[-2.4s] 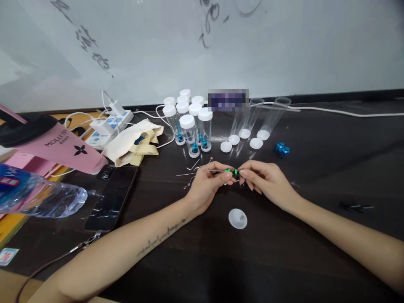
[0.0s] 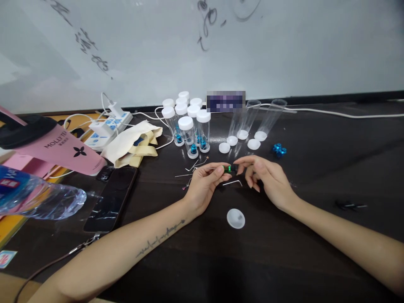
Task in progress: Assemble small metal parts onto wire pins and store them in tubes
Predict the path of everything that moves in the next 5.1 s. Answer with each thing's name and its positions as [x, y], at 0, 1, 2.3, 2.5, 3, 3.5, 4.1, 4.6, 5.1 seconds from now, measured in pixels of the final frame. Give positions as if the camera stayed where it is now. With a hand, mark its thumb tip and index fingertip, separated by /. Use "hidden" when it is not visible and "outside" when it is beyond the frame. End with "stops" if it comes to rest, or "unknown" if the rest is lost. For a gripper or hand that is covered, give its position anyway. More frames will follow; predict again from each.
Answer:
right hand: [253, 160]/[235, 164] [254, 161]/[235, 165] [237, 169]/[238, 180] [243, 164]/[240, 178] [249, 160]/[237, 167] [236, 171]/[236, 173] [238, 169]/[235, 171] [236, 172]/[234, 169] [241, 165]/[235, 171]

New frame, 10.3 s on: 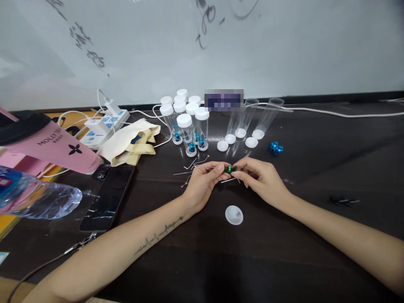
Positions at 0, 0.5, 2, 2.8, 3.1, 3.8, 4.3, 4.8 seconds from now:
right hand: [233, 173]/[235, 174] [235, 168]/[235, 174] [233, 170]/[236, 177] [232, 173]/[233, 170] [232, 171]/[235, 174] [233, 173]/[235, 173] [233, 172]/[234, 172] [238, 165]/[234, 172]

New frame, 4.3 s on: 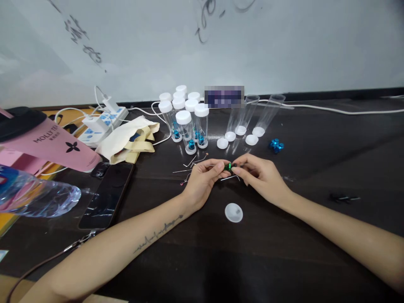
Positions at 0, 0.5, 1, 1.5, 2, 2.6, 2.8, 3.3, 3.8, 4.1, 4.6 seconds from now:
right hand: [232, 169]/[234, 170] [238, 163]/[233, 169] [242, 160]/[234, 166] [242, 160]/[233, 168] [242, 160]/[233, 166] [245, 158]/[234, 166] [247, 158]/[233, 165] stops

